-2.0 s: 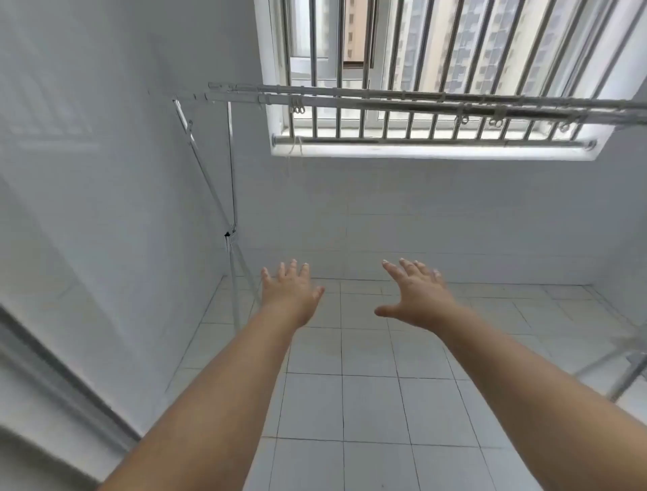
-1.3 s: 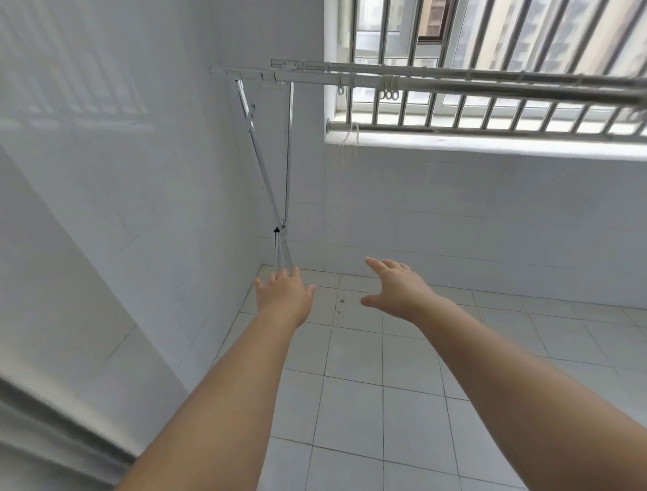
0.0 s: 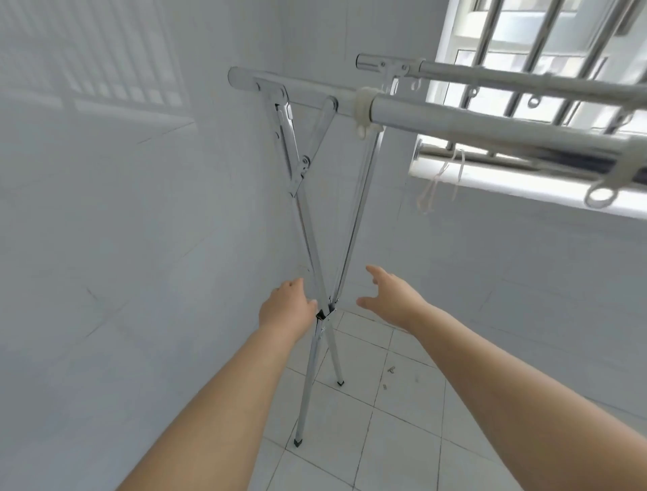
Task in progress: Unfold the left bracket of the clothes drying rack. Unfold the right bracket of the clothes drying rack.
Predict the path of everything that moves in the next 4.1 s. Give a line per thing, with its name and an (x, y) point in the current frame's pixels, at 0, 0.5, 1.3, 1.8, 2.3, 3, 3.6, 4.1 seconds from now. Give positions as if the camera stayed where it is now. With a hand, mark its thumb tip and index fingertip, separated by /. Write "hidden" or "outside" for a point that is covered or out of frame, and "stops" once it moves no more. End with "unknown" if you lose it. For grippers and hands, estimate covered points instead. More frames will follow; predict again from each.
silver metal folding clothes drying rack: (455, 123) (409, 123) (425, 92) (407, 81) (423, 80) (612, 103) stops
left hand: (312, 297)/(299, 284) (322, 264)/(319, 265) (357, 209)/(353, 207) (348, 184)/(345, 183) (352, 187)/(342, 194) (447, 241)/(443, 239) outside outside
right hand: (360, 298)/(369, 263) (355, 230)/(370, 213) (388, 181)/(390, 175) (373, 161)/(380, 154) (379, 164)/(388, 144) (496, 249)/(524, 244) outside unknown

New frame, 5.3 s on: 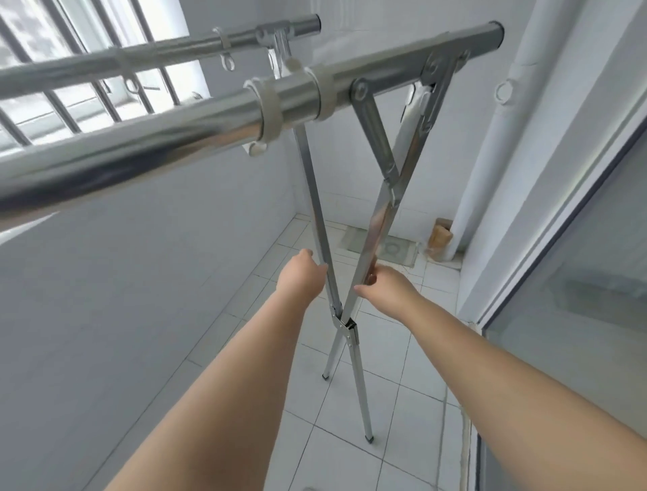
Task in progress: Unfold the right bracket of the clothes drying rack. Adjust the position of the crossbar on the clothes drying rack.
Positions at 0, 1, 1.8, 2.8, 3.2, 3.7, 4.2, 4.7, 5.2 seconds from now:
silver metal folding clothes drying rack: (273, 106) (226, 49) (127, 37) (107, 57) (115, 78) outside stops
left hand: (319, 262)/(306, 250) (265, 194)/(265, 198) (193, 154)/(198, 161) (161, 140)/(165, 146) (162, 139)/(167, 149) (168, 157)/(165, 161) (154, 188)/(152, 195) (91, 212)/(82, 213) outside
right hand: (355, 286)/(357, 286) (291, 230)/(291, 228) (219, 177)/(220, 173) (187, 163)/(188, 161) (190, 160)/(194, 161) (194, 165)/(204, 159) (182, 178)/(184, 172) (111, 193)/(110, 184) outside

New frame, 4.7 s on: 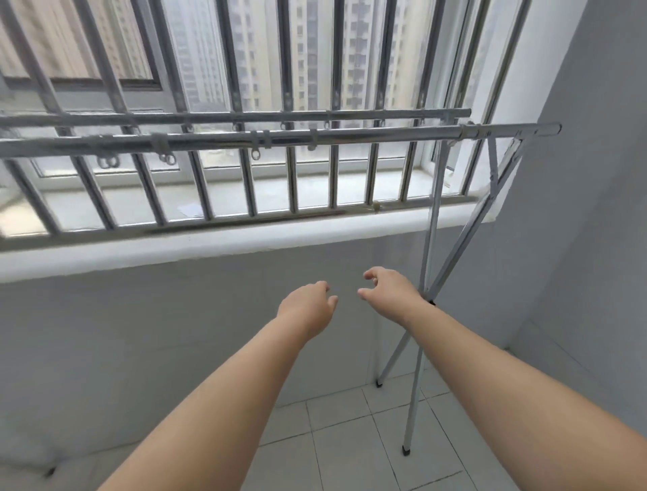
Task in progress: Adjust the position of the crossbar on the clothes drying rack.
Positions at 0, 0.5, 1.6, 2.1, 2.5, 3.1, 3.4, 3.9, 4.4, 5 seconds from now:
silver metal folding clothes drying rack: (253, 139) (253, 139) (97, 144) (90, 152) (81, 156) (90, 167) (87, 172) (115, 189) (83, 204) (36, 240)
left hand: (332, 293)/(325, 284) (155, 290)/(159, 279) (29, 158)/(41, 124) outside/(29, 139) outside/(14, 145) (1, 154)/(28, 168) outside/(18, 176) (67, 201)/(54, 192) (24, 219)/(10, 196) outside
right hand: (360, 287)/(364, 272) (222, 289)/(236, 268) (155, 162)/(164, 138) (166, 154)/(172, 132) (162, 158)/(169, 140) (165, 182)/(172, 171) (157, 174)/(164, 172) (204, 202)/(184, 194) (183, 204)/(162, 207) (175, 246)/(134, 250)

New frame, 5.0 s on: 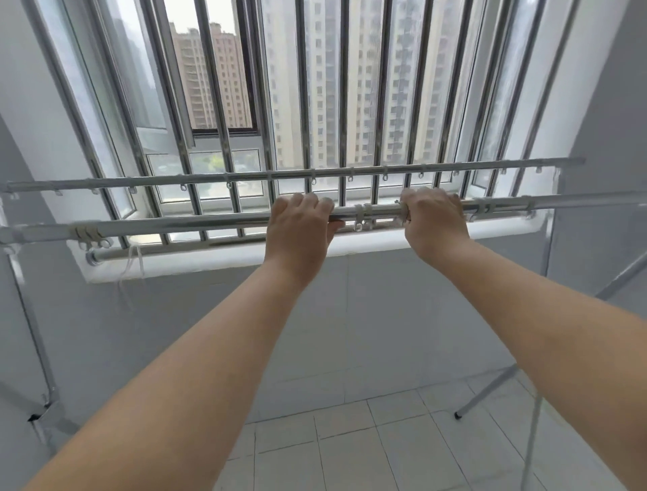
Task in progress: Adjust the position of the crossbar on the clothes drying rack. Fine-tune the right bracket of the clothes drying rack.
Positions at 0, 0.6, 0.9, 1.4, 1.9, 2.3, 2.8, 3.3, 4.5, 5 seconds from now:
silver metal folding clothes drying rack: (362, 213) (370, 225) (371, 229) (371, 243) (374, 244) (375, 245) (407, 240) (415, 241) (415, 241) (589, 237)
left hand: (337, 218)/(325, 205) (347, 227)/(337, 223) (349, 229)/(336, 225) (353, 247)/(333, 240) (354, 251)/(336, 242) (343, 252)/(342, 225) (383, 244)/(373, 218) (487, 280)/(493, 262) (582, 283)/(581, 271) (594, 300)/(588, 287)
right hand: (421, 216)/(406, 217) (434, 234)/(416, 221) (438, 236)/(418, 226) (437, 258)/(419, 242) (437, 262)/(421, 244) (428, 262)/(422, 249) (432, 257)/(425, 232) (549, 285)/(549, 257) outside (642, 282)/outside

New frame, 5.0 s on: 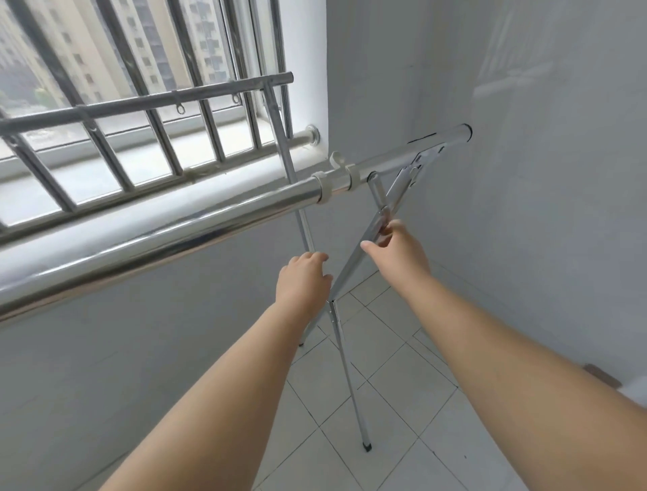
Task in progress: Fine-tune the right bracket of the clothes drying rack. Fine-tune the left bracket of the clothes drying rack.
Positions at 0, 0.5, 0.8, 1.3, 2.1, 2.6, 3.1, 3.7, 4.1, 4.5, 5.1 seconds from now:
silver metal folding clothes drying rack: (273, 202) (311, 185) (316, 169) (347, 132) (379, 109) (387, 129) (360, 140) stops
left hand: (326, 272)/(324, 252) (351, 257)/(346, 258) (356, 238)/(353, 241) (374, 209)/(373, 214) (400, 191)/(397, 196) (410, 197)/(404, 199) (390, 203)/(383, 203) (296, 245)/(285, 240) (126, 381)/(118, 374) outside outside
right hand: (364, 239)/(380, 238) (357, 229)/(364, 230) (364, 211)/(370, 212) (387, 181)/(393, 185) (414, 161)/(420, 166) (425, 169)/(429, 175) (431, 185)/(437, 188) (341, 213)/(344, 214) (204, 306)/(211, 301) outside outside

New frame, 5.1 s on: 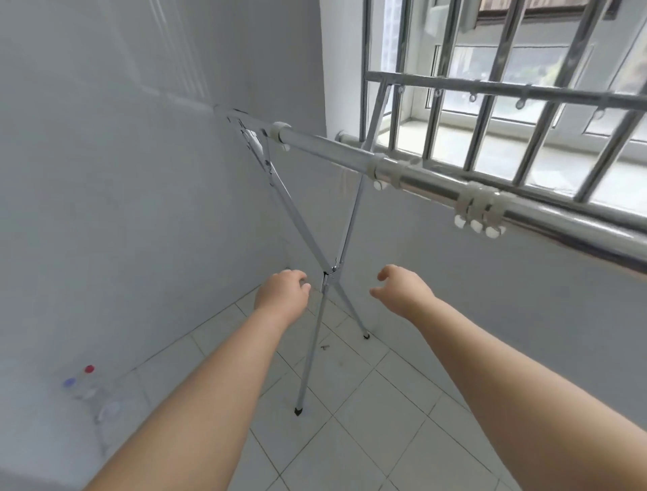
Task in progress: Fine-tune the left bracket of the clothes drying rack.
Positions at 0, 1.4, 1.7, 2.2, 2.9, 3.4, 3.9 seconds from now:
silver metal folding clothes drying rack: (425, 182) (358, 147) (358, 149) (420, 162) (527, 200) (579, 227) (584, 221)
left hand: (304, 282)/(303, 275) (301, 212)/(302, 211) (298, 214)/(301, 211) (299, 230)/(303, 228) (334, 151)/(355, 113) (349, 163)/(377, 132) (349, 163)/(381, 122)
right hand: (377, 287)/(381, 274) (314, 222)/(303, 227) (315, 230)/(315, 239) (342, 249)/(346, 255) (494, 254)/(542, 214) (561, 365)/outside (597, 382)/outside

